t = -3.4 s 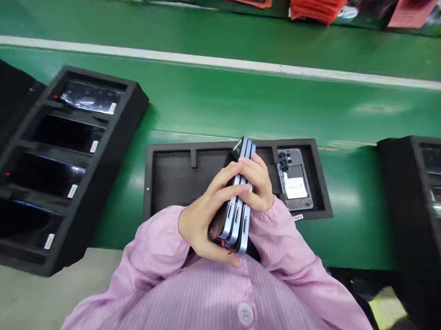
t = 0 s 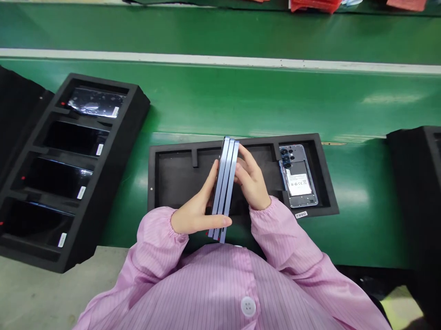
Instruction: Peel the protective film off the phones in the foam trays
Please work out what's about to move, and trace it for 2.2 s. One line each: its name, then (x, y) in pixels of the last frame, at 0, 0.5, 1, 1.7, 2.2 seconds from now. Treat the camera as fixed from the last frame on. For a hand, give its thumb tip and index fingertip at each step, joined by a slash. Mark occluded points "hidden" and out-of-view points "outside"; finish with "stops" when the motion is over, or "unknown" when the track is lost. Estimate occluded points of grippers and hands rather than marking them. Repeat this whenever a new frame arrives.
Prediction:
stack of three blue phones: (224, 189) (239, 177) (228, 211) (237, 214) (215, 219)
left hand: (231, 223)/(217, 159) (235, 219)/(218, 161) (232, 220)/(224, 174) (235, 215)/(240, 196) (200, 209)/(225, 220)
right hand: (235, 165)/(236, 140) (220, 204)/(236, 144) (210, 226)/(230, 179) (252, 194)/(236, 176) (221, 215)/(209, 205)

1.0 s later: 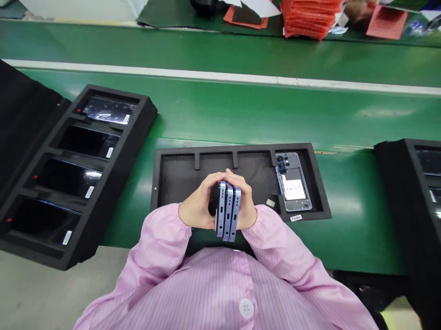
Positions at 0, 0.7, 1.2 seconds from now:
stack of three blue phones: (227, 210) (234, 213) (214, 218)
left hand: (230, 219)/(224, 175) (233, 215)/(237, 196) (200, 209)/(224, 219)
right hand: (210, 224)/(228, 180) (248, 195)/(235, 179) (220, 214)/(209, 206)

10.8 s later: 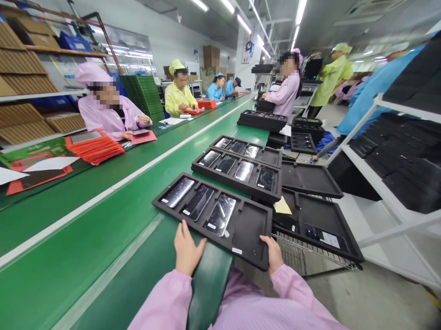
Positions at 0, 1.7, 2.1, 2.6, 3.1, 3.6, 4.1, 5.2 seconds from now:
stack of three blue phones: (198, 203) (220, 181) (220, 181) (223, 176) hidden hidden hidden hidden
black foam tray with white label: (212, 214) (230, 188) (231, 187) (233, 182) (231, 179) stops
left hand: (201, 236)/(184, 220) (218, 207)/(208, 195) (220, 213)/(213, 196) (224, 205)/(217, 191) (155, 234)/(142, 224) unknown
right hand: (261, 237)/(261, 237) (274, 200)/(277, 198) (275, 199)/(278, 197) (275, 192)/(282, 190) (182, 231)/(180, 214) outside (81, 324)/(67, 315) (84, 312)/(73, 302)

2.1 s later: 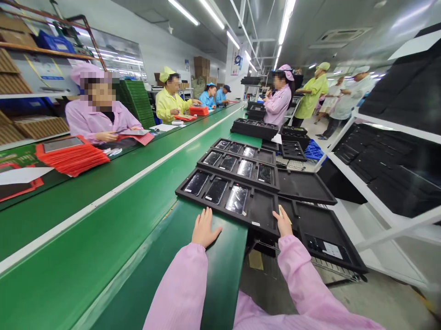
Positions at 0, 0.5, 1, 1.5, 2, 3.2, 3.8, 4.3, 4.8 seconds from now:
black foam tray with white label: (228, 197) (230, 192) (228, 188) stops
black foam tray of four phones: hidden hidden hidden hidden hidden hidden hidden outside (147, 319)
left hand: (219, 229)/(211, 209) (223, 220)/(215, 203) (145, 262)/(128, 251) unknown
right hand: (274, 209)/(277, 207) (275, 202)/(281, 200) (177, 255)/(174, 233) outside outside outside outside (155, 247)/(156, 234) (212, 225)/(212, 216)

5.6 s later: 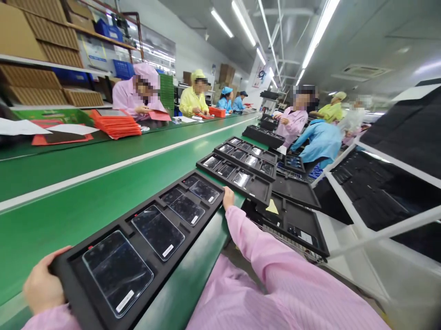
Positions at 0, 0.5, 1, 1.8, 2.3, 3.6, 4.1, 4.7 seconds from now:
black foam tray of four phones: (162, 227) (166, 237) (166, 233) (144, 226) (138, 226) (144, 219) (144, 220) (138, 222)
clear protective film with red tab: (117, 271) (114, 294) (121, 283) (113, 278) (109, 276) (104, 307) (120, 309) (88, 284)
right hand: (222, 183)/(223, 183) (226, 190)/(227, 192) (165, 209)/(160, 201) (87, 270)/(96, 251) (94, 258)/(93, 259) outside outside (94, 285)/(79, 296)

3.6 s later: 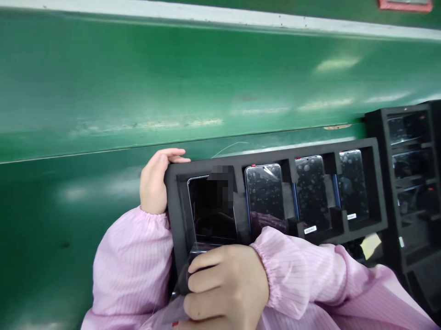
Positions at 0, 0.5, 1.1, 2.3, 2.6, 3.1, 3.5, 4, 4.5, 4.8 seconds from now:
black foam tray of four phones: (284, 200) (282, 201) (279, 205) (270, 214) (272, 215) (277, 211) (277, 210) (275, 204) (278, 204) (279, 205)
clear protective film with red tab: (203, 266) (212, 272) (202, 245) (228, 228) (229, 229) (210, 226) (210, 230) (201, 231) (199, 234) (209, 230)
left hand: (164, 150)/(184, 151) (164, 150)/(183, 151) (164, 149)/(181, 151) (136, 146)/(181, 151) (135, 149)/(180, 150) (142, 151)/(180, 150) (142, 151)/(179, 150) (152, 149)/(179, 151) stops
right hand: outside/(180, 324) outside (208, 258)/(192, 254) (245, 190)/(248, 207) (245, 190)/(247, 205) (224, 194)/(212, 178) (220, 197)/(203, 189) (198, 203)/(186, 194) (202, 199)/(191, 186) (200, 200)/(192, 195)

